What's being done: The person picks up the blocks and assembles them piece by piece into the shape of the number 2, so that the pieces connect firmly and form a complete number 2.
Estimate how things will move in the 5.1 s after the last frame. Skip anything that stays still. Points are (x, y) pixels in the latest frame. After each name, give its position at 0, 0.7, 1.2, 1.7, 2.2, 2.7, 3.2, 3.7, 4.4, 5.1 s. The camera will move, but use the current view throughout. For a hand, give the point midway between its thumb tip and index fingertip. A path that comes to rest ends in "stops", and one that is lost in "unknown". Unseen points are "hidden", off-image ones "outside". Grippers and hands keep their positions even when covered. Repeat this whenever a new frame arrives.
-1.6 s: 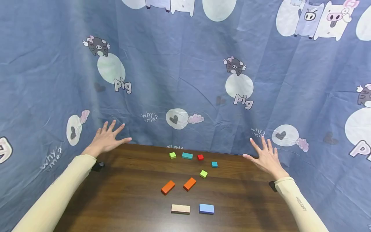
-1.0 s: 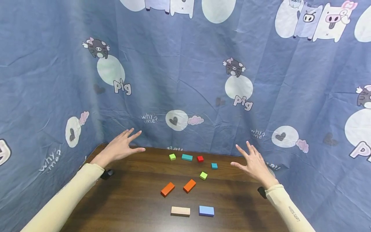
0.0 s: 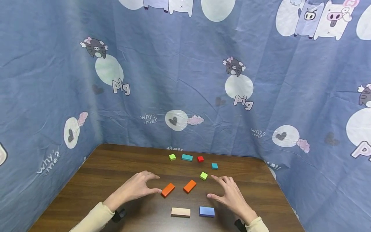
left hand: (155, 184) (166, 206) (171, 210) (172, 210) (173, 205) stops
right hand: (203, 185) (188, 204) (183, 208) (183, 211) (184, 207) (182, 206) (182, 206) (182, 206) (187, 199) (202, 195)

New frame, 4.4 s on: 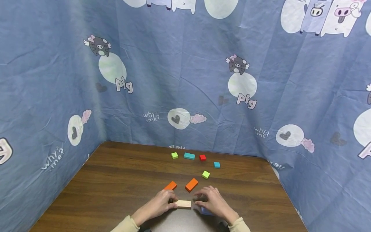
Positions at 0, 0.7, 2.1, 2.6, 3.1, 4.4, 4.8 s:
light blue rectangular block: (207, 211) (207, 211) (209, 210) (209, 209) (211, 207) (205, 205) (201, 204)
right hand: (189, 198) (203, 194) (201, 206) (201, 206) (203, 205) (198, 202) (194, 203)

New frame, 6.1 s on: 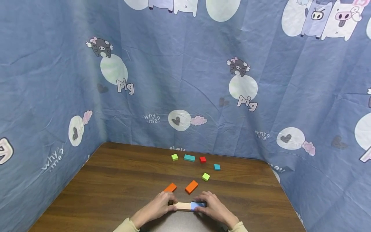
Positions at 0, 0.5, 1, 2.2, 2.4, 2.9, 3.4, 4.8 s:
left hand: (172, 205) (172, 204) (172, 204) (174, 203) (173, 196) (168, 183) (164, 189) (169, 188)

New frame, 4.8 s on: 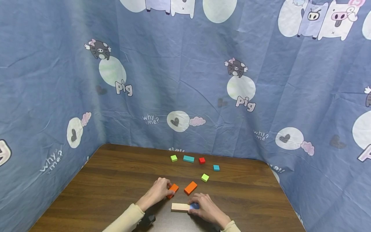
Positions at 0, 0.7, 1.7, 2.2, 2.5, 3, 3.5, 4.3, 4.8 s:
right hand: (183, 206) (183, 207) (183, 207) (182, 207) (182, 207) (180, 203) (191, 190) (198, 182) (196, 178)

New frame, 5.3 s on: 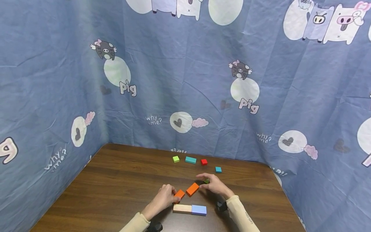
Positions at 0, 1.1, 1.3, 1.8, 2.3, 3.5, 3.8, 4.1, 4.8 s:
right hand: (193, 181) (189, 185) (189, 185) (189, 183) (188, 183) (183, 183) (182, 184) (182, 184) (187, 180)

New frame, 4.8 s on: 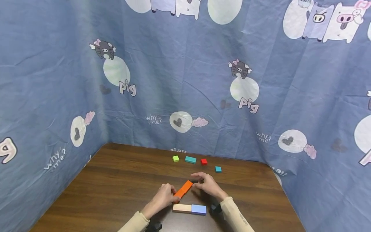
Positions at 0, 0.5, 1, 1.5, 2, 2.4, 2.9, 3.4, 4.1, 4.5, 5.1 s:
left hand: (173, 196) (175, 194) (178, 192) stops
right hand: (187, 180) (200, 175) (206, 177) (205, 177) (204, 177) (202, 176) (202, 177) (201, 178) (200, 178) (198, 178) (196, 179)

